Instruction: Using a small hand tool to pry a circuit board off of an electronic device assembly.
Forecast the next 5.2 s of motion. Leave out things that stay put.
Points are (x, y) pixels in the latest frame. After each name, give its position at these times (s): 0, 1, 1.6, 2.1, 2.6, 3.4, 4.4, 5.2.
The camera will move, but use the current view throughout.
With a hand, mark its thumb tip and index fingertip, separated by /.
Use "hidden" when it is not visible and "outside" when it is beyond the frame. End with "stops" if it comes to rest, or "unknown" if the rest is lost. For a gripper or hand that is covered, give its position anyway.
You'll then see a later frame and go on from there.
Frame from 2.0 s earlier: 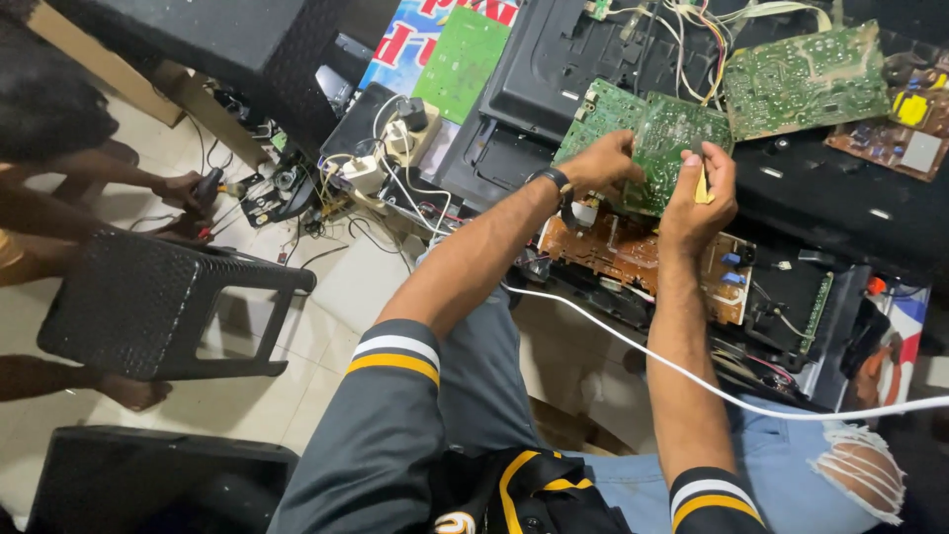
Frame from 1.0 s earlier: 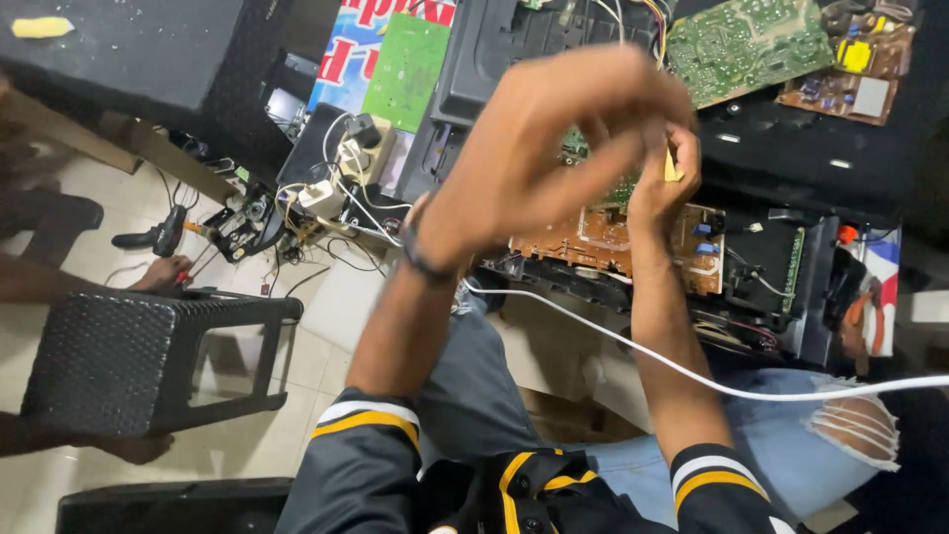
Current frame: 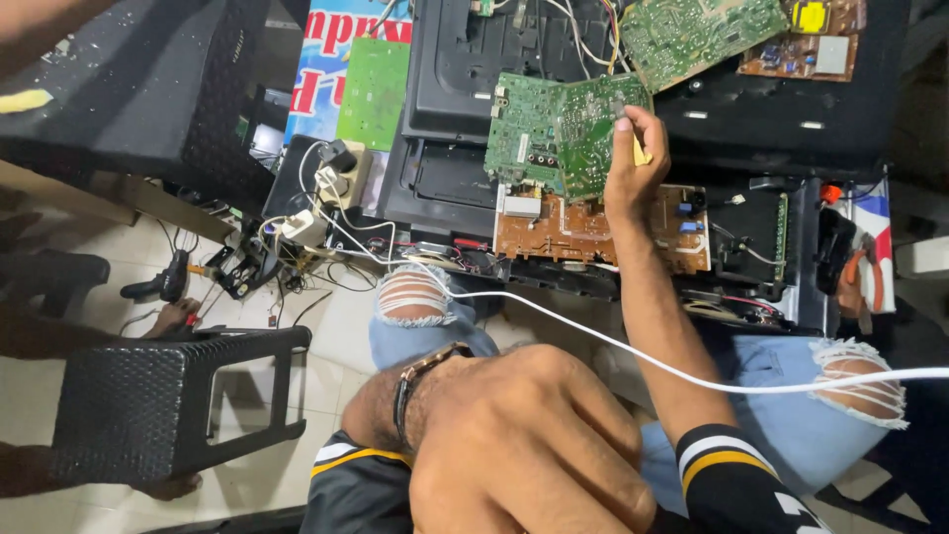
yellow-handled utility knife: (635, 142) (639, 137) (635, 117) (609, 122) stops
left hand: outside/(531, 522) (548, 114)/(541, 122) (563, 151)/(555, 159) stops
right hand: (621, 120)/(623, 110) (624, 120)/(629, 104) (601, 108)/(597, 103) (578, 113)/(573, 110) (584, 118)/(577, 116) stops

